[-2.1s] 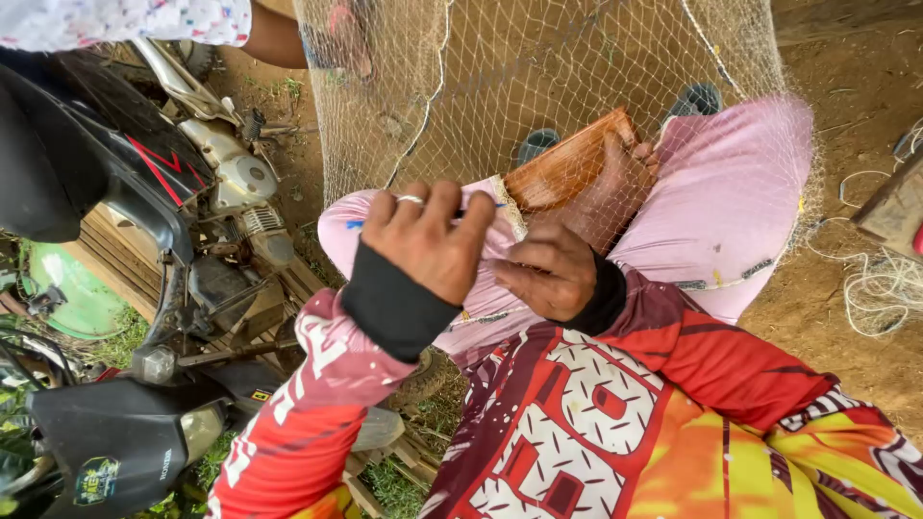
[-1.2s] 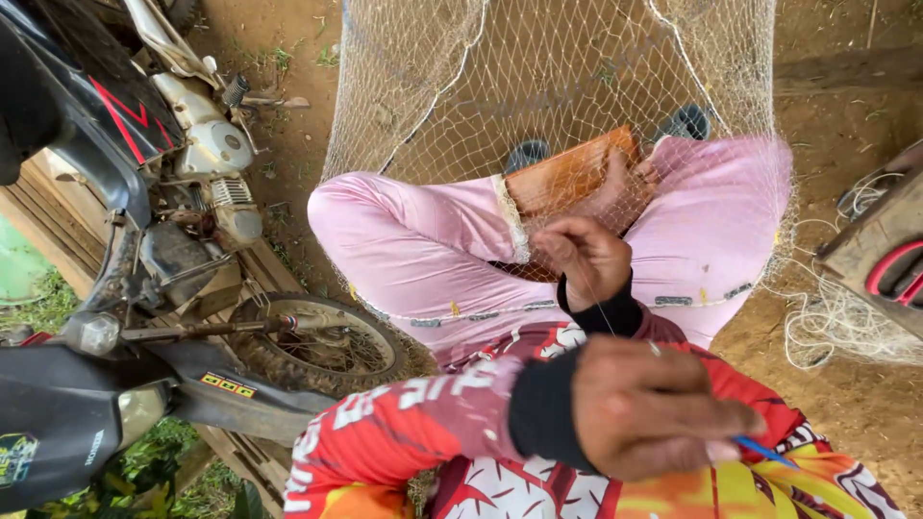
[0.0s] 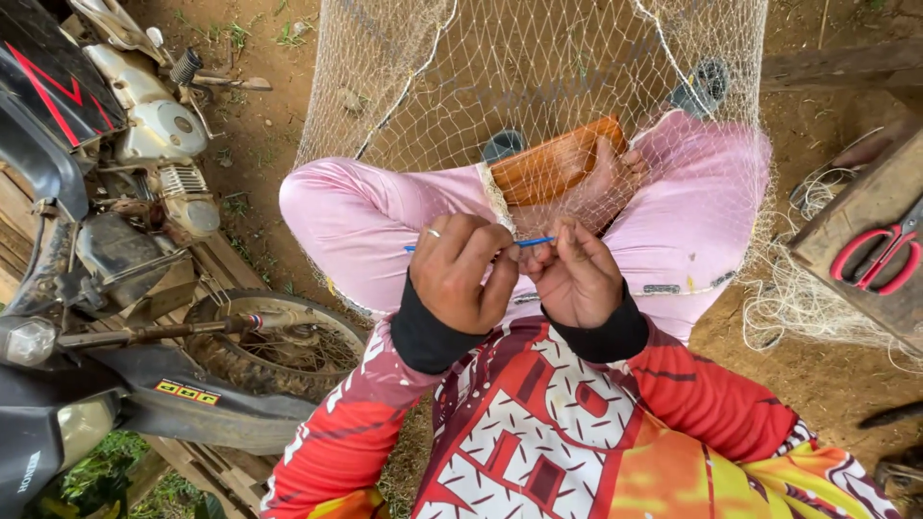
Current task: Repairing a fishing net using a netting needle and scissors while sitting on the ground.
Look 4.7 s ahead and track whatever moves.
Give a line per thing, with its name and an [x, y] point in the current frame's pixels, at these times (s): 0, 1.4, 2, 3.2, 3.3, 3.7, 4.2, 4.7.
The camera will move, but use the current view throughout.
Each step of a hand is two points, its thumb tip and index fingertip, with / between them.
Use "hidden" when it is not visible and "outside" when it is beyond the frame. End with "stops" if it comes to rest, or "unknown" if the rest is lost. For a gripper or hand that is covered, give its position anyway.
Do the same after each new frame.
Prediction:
blue netting needle: [487, 245] [629, 382] [631, 394] [550, 236] [514, 232] [536, 229] [576, 227] [478, 367]
white fishing net: [537, 123] [526, 144] [518, 168] [530, 113] [537, 114] [545, 120] [549, 118] [555, 127]
left hand: [515, 245]/[513, 245] [607, 389]/[623, 378] [612, 400]/[632, 389] [587, 237]/[603, 213] [554, 242]/[561, 202] [545, 233]/[553, 227] [582, 255]/[599, 216] [505, 351]/[501, 344]
right hand: [570, 233]/[558, 241] [568, 243]/[560, 246] [586, 237]/[570, 254] [594, 251]/[617, 184] [592, 247]/[609, 183] [571, 247]/[591, 196] [561, 245]/[577, 199] [539, 242]/[581, 209]

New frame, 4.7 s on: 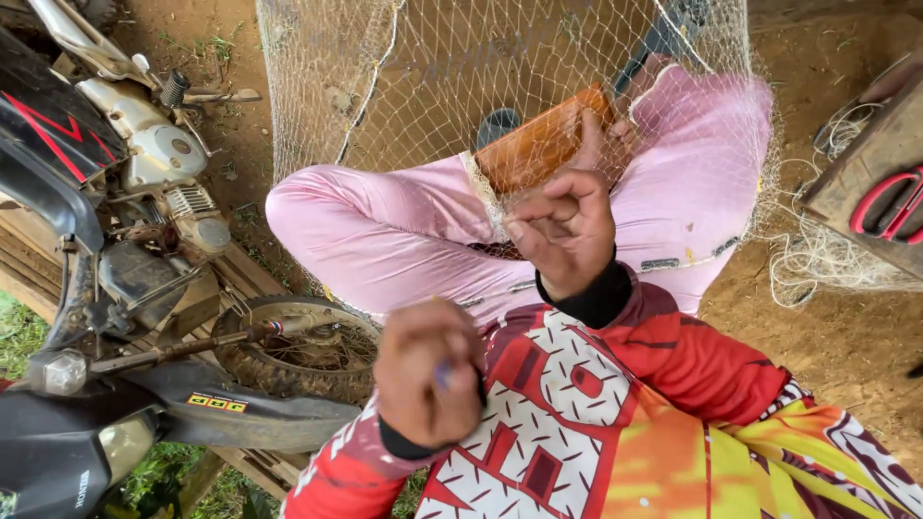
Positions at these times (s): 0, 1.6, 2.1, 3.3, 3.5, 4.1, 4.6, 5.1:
blue netting needle: [441, 375] [626, 364] [621, 370] [545, 267] [603, 389] [582, 358] [585, 349] [641, 381]
white fishing net: [516, 108] [531, 110] [505, 117] [491, 114] [486, 115] [489, 130] [492, 117] [485, 111]
left hand: [466, 357]/[465, 349] [624, 336]/[637, 332] [610, 356]/[626, 352] [568, 262]/[561, 273] [577, 385]/[596, 366] [557, 359]/[580, 349] [567, 355]/[583, 351] [610, 387]/[621, 375]
right hand: [515, 231]/[554, 192] [519, 255]/[514, 249] [552, 223]/[551, 210] [530, 228]/[523, 222] [541, 213]/[536, 215] [560, 220]/[550, 226] [558, 225]/[548, 230] [543, 256]/[572, 199]

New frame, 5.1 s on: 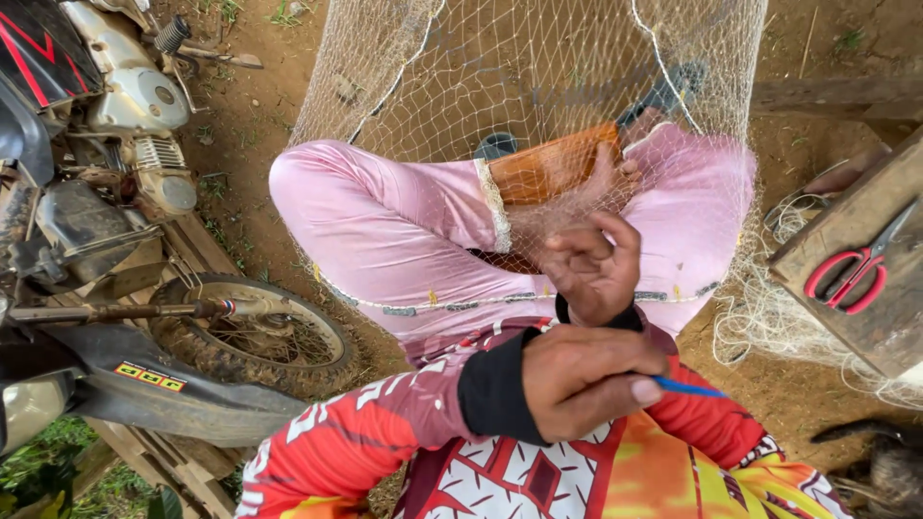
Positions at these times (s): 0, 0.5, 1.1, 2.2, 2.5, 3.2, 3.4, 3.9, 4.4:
blue netting needle: [678, 386] [523, 212] [569, 208] [500, 232] [562, 169] [580, 194] [602, 138] [483, 233] [508, 297]
white fishing net: [531, 118] [535, 104] [536, 104] [542, 107] [551, 96] [569, 77] [572, 76] [554, 111] [554, 71]
left hand: [646, 389]/[656, 379] [544, 224]/[555, 196] [556, 211]/[565, 186] [494, 249]/[520, 246] [553, 206]/[558, 157] [547, 209]/[551, 185] [574, 176]/[578, 152] [508, 232]/[532, 223] [513, 306]/[528, 298]
right hand: [559, 267]/[597, 217] [591, 232]/[609, 175] [581, 227]/[613, 179] [537, 235]/[565, 196] [540, 230]/[573, 203] [530, 229]/[561, 235] [540, 216]/[570, 222] [537, 224]/[567, 231] [527, 277]/[525, 268]

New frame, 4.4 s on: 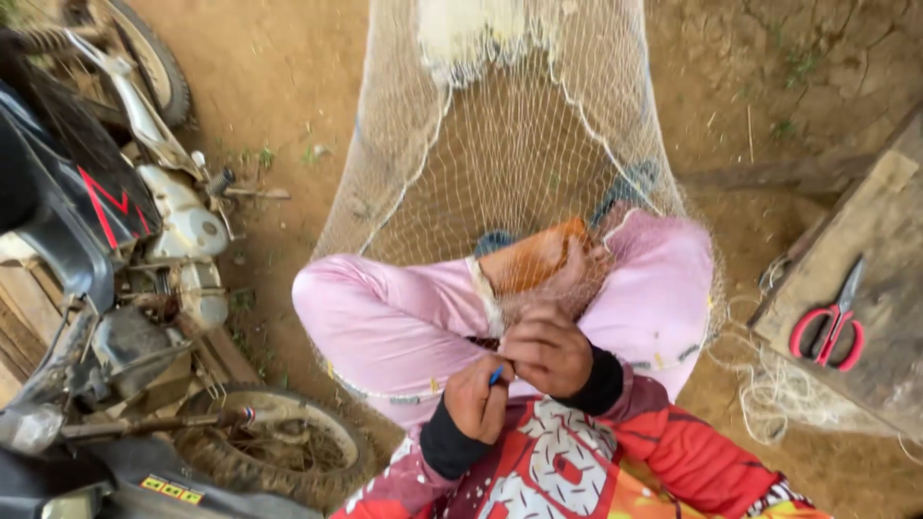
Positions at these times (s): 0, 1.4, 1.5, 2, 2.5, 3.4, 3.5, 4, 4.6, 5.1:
blue netting needle: [495, 376] [438, 390] [433, 395] [470, 329] [516, 290] [471, 336] [496, 375] [576, 393] [524, 335] [526, 443]
white fishing net: [508, 195] [537, 227] [543, 228] [546, 231] [560, 225] [528, 227] [520, 229] [485, 219] [479, 220] [479, 225]
left hand: [500, 385]/[512, 376] [416, 396]/[421, 397] [412, 402]/[421, 402] [446, 335]/[450, 328] [503, 294]/[497, 287] [481, 369]/[492, 342] [491, 395]/[504, 361] [568, 410]/[574, 376] [517, 340]/[512, 333] [515, 416]/[533, 404]
right hand: [510, 357]/[505, 349] [503, 348]/[499, 352] [507, 350]/[501, 353] [498, 351]/[490, 353] [505, 352]/[494, 354] [519, 344]/[519, 331] [523, 341]/[524, 324] [562, 312]/[556, 307] [573, 333]/[567, 339] [555, 306]/[550, 308]

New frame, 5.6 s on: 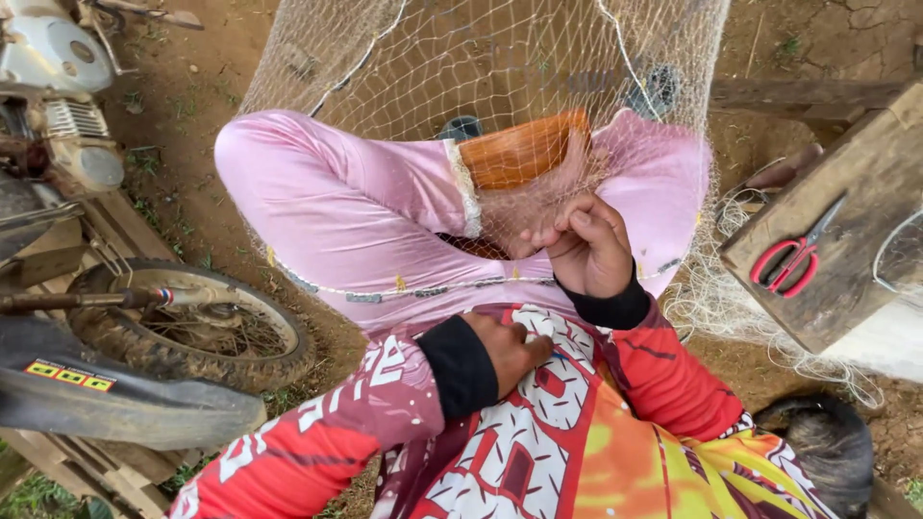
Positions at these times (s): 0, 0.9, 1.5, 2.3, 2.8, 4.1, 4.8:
blue netting needle: hidden hidden [639, 202] [606, 215] [469, 337] [553, 201] [475, 215]
white fishing net: [487, 108] [491, 105] [510, 63] [528, 70] [530, 84] [551, 84] [545, 89]
left hand: [527, 356]/[547, 339] [549, 363]/[561, 363] [616, 204]/[611, 191] [597, 235]/[605, 192] [515, 319]/[517, 321] [524, 202]/[517, 187] [486, 250]/[500, 222]
right hand: [579, 218]/[564, 229] [599, 227]/[581, 235] [606, 234]/[629, 173] [563, 234]/[592, 184] [547, 221]/[599, 189] [513, 283]/[519, 268] [534, 229]/[545, 211]

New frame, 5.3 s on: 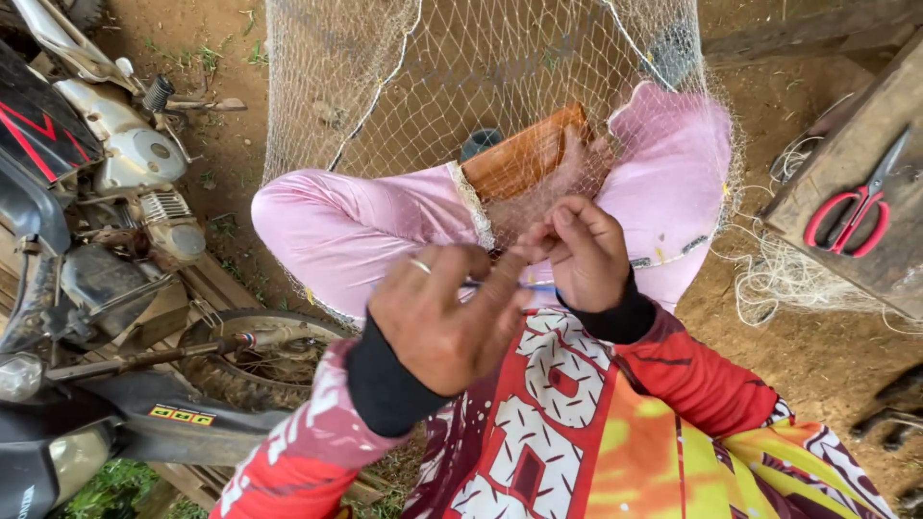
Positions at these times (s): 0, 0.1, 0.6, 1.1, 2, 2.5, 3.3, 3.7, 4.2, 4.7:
blue netting needle: [498, 285] [469, 256] [499, 245] [547, 250] [563, 347] [561, 302] [554, 168] [529, 216] [560, 192] [422, 291]
white fishing net: [490, 115] [489, 114] [485, 119] [485, 121] [474, 142] [480, 135] [484, 89] [486, 94] [490, 97] [494, 99]
left hand: [521, 289]/[523, 254] [501, 261]/[503, 237] [485, 248]/[480, 243] [553, 265]/[552, 229] [539, 354]/[551, 334] [563, 373]/[576, 361] [535, 178]/[533, 140] [514, 228]/[508, 204] [558, 213]/[562, 171] [445, 297]/[471, 268]
right hand: [563, 215]/[555, 223] [564, 219]/[558, 230] [560, 239]/[552, 246] [554, 254]/[533, 258] [563, 234]/[560, 239] [564, 240]/[553, 246] [588, 216]/[613, 150] [566, 231]/[606, 163] [545, 215]/[578, 162] [508, 210]/[556, 179]

